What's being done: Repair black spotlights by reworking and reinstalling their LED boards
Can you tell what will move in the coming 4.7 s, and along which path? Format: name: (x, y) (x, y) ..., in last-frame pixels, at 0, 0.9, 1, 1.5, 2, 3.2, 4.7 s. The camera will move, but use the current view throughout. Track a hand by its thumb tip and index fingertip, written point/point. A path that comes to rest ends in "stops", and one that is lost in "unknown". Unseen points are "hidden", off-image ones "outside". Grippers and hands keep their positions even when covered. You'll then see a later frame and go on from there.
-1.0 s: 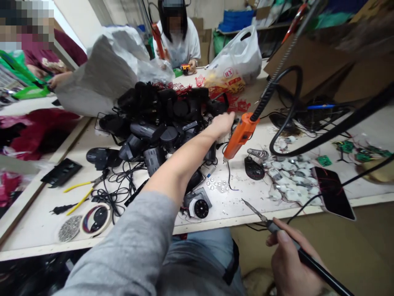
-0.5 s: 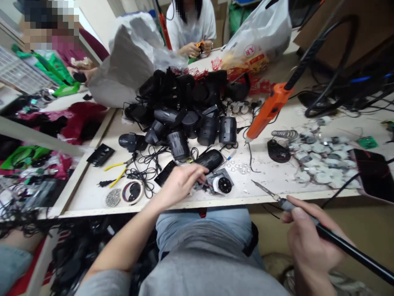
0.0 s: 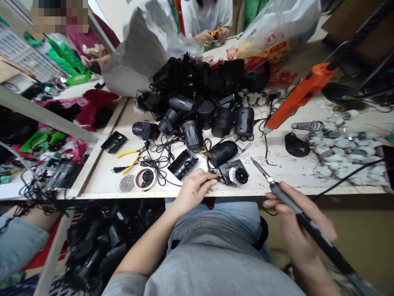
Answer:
black soldering iron: hidden (276, 199) (266, 191) (255, 178) (264, 176) (259, 181) (318, 232)
left hand: (215, 181)/(219, 177) (235, 185)/(234, 187) (236, 186)/(236, 188) (233, 182)/(232, 186) (234, 184)/(232, 187) (233, 179)/(230, 185) (234, 182)/(228, 188)

